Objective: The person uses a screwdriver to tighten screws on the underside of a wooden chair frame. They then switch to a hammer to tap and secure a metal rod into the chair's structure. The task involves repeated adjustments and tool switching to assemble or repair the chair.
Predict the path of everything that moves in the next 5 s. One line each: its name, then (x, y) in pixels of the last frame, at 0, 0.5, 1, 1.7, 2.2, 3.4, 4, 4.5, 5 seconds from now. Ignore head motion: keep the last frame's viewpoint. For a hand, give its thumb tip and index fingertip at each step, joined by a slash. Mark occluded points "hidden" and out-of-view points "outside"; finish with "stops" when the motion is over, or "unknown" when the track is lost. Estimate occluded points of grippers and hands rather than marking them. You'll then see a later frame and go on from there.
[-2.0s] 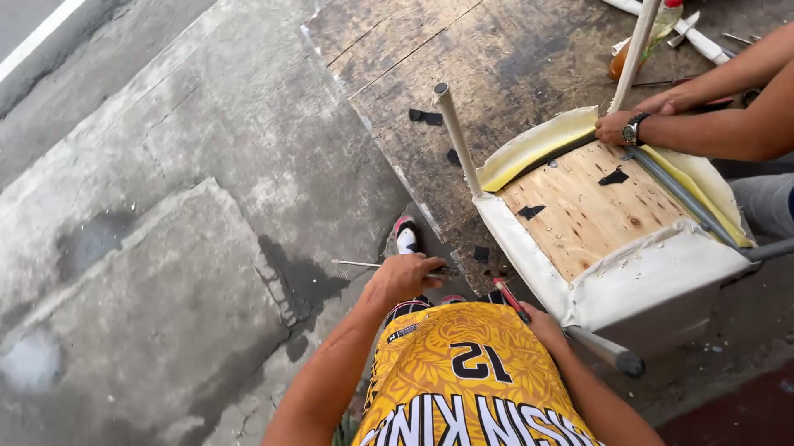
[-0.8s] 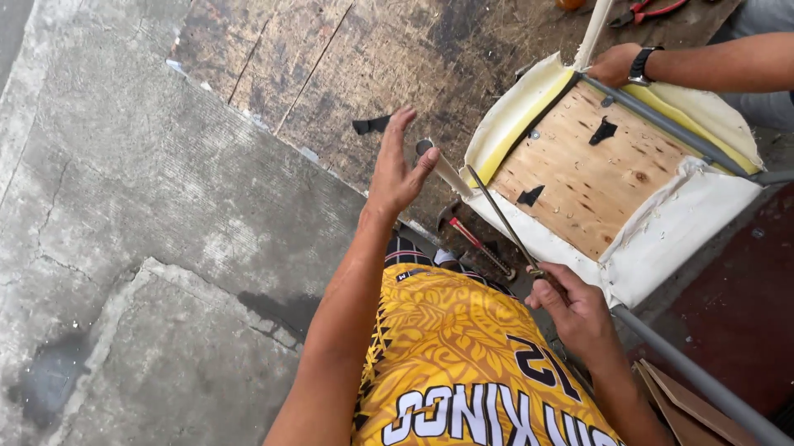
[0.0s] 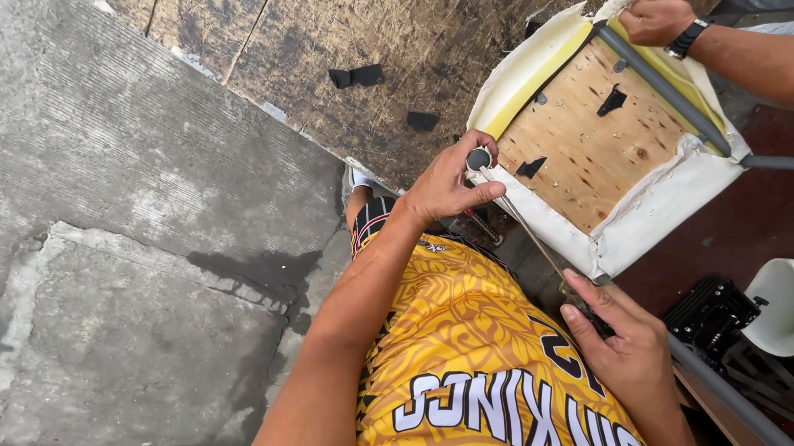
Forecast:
long flathead screwdriver: (548, 256) (547, 263) (545, 263) (546, 262) (550, 256) (548, 261) (540, 255) (551, 250) (552, 278)
red and black claw hammer: (479, 223) (479, 223) (479, 223) (479, 223) (479, 223) (479, 223) (479, 223) (479, 223) (462, 205)
left hand: (503, 187)/(494, 158) (503, 191)/(493, 158) (499, 191)/(491, 159) (499, 191)/(491, 162) (500, 173)/(493, 160) (505, 188)/(496, 160) (500, 181)/(492, 159) (504, 180)/(491, 124) (550, 283)/(546, 263)
right hand: (568, 314)/(570, 273) (569, 320)/(569, 281) (570, 324)/(570, 287) (572, 322)/(573, 286) (568, 315)/(569, 274) (577, 314)/(572, 276) (560, 303)/(558, 267) (571, 292)/(568, 257) (618, 250)/(563, 245)

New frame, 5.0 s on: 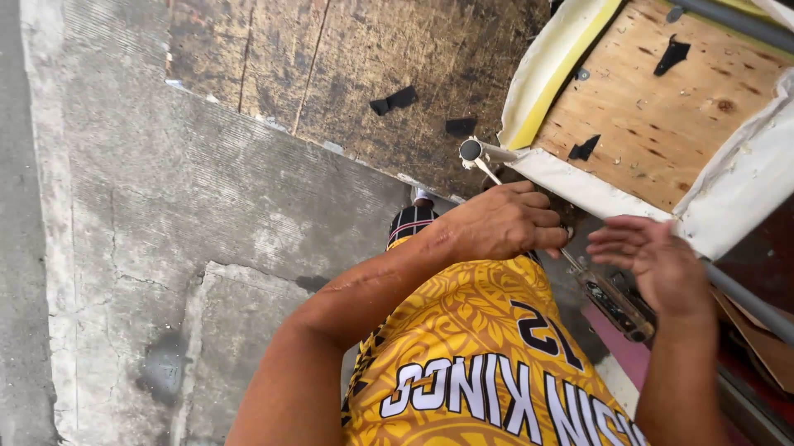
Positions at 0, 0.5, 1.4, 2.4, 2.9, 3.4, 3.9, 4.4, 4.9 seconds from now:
long flathead screwdriver: (566, 254) (550, 212) (561, 233) (550, 226) (552, 222) (557, 219) (548, 215) (539, 202) (516, 196)
red and black claw hammer: (508, 195) (508, 188) (580, 351) (554, 352) (544, 367) (552, 359) (548, 350) (557, 324) (484, 204)
left hand: (562, 258)/(558, 239) (568, 239)/(571, 227) (545, 228)/(540, 218) (541, 225)/(536, 212) (541, 220)/(539, 207) (545, 216)/(544, 204) (540, 213)/(537, 199) (536, 198)/(530, 190) (511, 198)/(507, 189)
right hand: (665, 218)/(606, 223) (506, 203)/(518, 187) (594, 354)/(604, 324) (591, 349)/(544, 349) (577, 354)/(559, 364) (585, 341)/(564, 354) (573, 331)/(560, 345) (588, 313)/(563, 310) (480, 199)/(476, 232)

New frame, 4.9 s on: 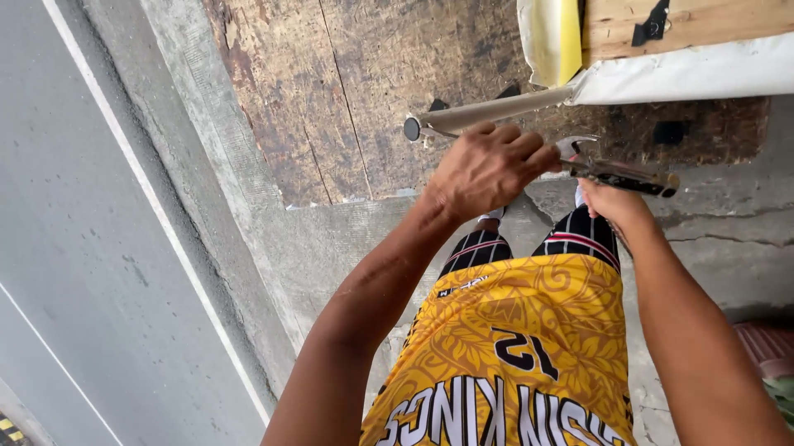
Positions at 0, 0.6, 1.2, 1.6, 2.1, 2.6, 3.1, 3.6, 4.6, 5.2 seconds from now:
long flathead screwdriver: (558, 161) (569, 171) (571, 159) (574, 152) (560, 171) (560, 182) (549, 164) (541, 183) (549, 188) (556, 167)
left hand: (551, 168)/(543, 159) (562, 170)/(553, 166) (443, 121)/(427, 112) (442, 122)/(425, 112) (437, 130)/(425, 114) (433, 124)/(432, 113) (428, 124)/(440, 112) (430, 128)/(442, 110) (415, 130)/(446, 114) (443, 123)/(437, 108)
right hand: (576, 171)/(592, 210) (755, 163)/(646, 169) (617, 180)/(627, 173) (627, 176)/(634, 159) (611, 207)/(615, 181) (605, 213)/(596, 219) (581, 194)/(580, 156) (590, 222)/(576, 208) (580, 247)/(583, 217) (595, 223)/(598, 204)

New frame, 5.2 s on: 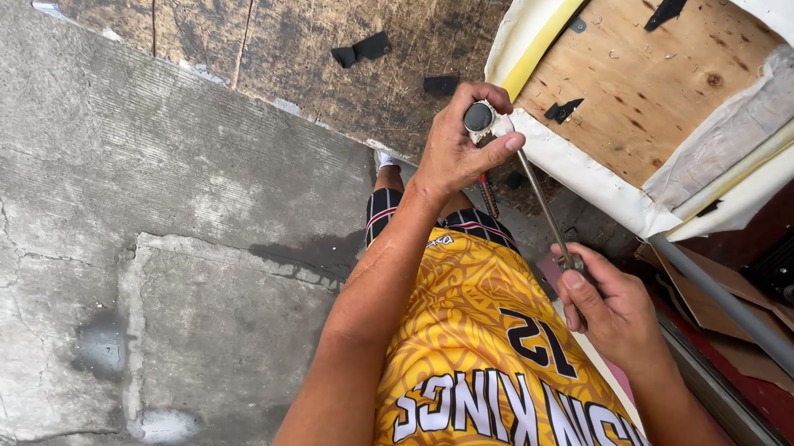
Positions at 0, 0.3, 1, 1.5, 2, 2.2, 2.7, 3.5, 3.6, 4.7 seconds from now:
long flathead screwdriver: (546, 213) (549, 211) (623, 141) (639, 102) (625, 72) (651, 80) (385, 230) (368, 194) (368, 194) (358, 191)
white upholstered chair with metal legs: (645, 74) (645, 74) (645, 74) (645, 74) (658, 91) (620, 108) (555, 139) (627, 134) stops
left hand: (518, 135)/(503, 107) (519, 124)/(503, 111) (521, 97)/(508, 122) (501, 116)/(511, 114) (497, 144)/(511, 121) (455, 156)/(476, 142) (453, 147)/(464, 136) (425, 150)/(461, 129) (426, 152)/(462, 127) (433, 138)/(458, 126)
right hand: (570, 275)/(553, 251) (576, 269)/(554, 246) (679, 153)/(645, 163) (697, 99)/(677, 122) (647, 98)/(642, 130) (625, 175)/(629, 121) (354, 271)/(372, 244) (330, 235)/(355, 212) (328, 234)/(355, 213) (309, 231)/(343, 209)

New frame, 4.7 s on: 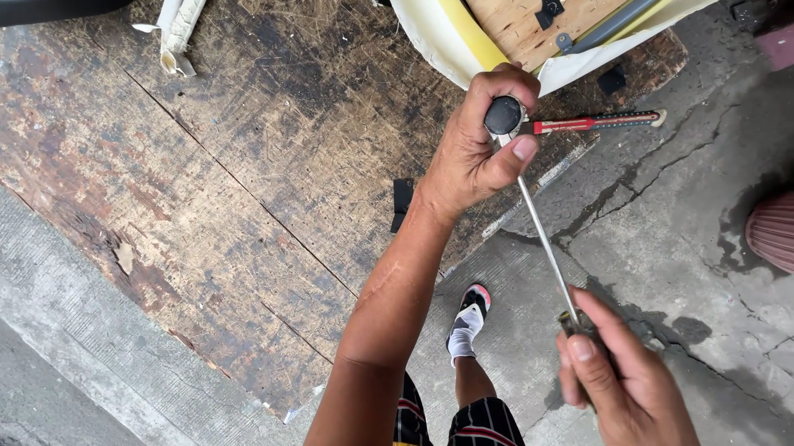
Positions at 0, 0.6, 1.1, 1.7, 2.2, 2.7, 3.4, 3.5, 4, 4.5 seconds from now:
long flathead screwdriver: (553, 263) (538, 249) (527, 240) (532, 232) (556, 257) (621, 257) (693, 200) (693, 188) (709, 182) (736, 159)
left hand: (532, 139)/(532, 103) (510, 113)/(536, 116) (514, 111)/(534, 107) (511, 112)/(531, 104) (521, 106)/(546, 81) (531, 106)/(527, 87) (546, 97)/(542, 88) (550, 93)/(545, 84) (562, 89)/(549, 82) (555, 82)/(549, 74)

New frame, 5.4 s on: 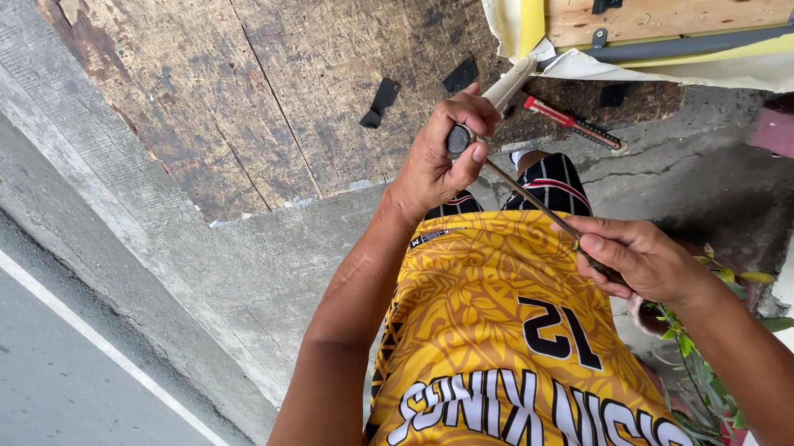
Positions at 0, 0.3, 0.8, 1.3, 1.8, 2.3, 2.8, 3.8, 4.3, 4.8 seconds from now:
long flathead screwdriver: (550, 213) (544, 210) (547, 227) (547, 222) (545, 214) (553, 200) (562, 204) (579, 192) (598, 156) (625, 132)
left hand: (482, 148)/(482, 132) (485, 149)/(482, 131) (486, 153)/(483, 131) (482, 148)/(481, 131) (488, 151)/(487, 129) (488, 153)/(485, 131) (485, 161)/(480, 133) (499, 148)/(485, 128) (497, 131)/(480, 138) (497, 122)/(481, 135)
right hand: (591, 248)/(561, 218) (585, 244)/(555, 218) (582, 272)/(569, 235) (579, 267)/(567, 231) (571, 247)/(567, 217) (579, 223)/(575, 197) (587, 225)/(581, 199) (630, 233)/(612, 197) (649, 182)/(621, 153) (696, 132)/(668, 100)

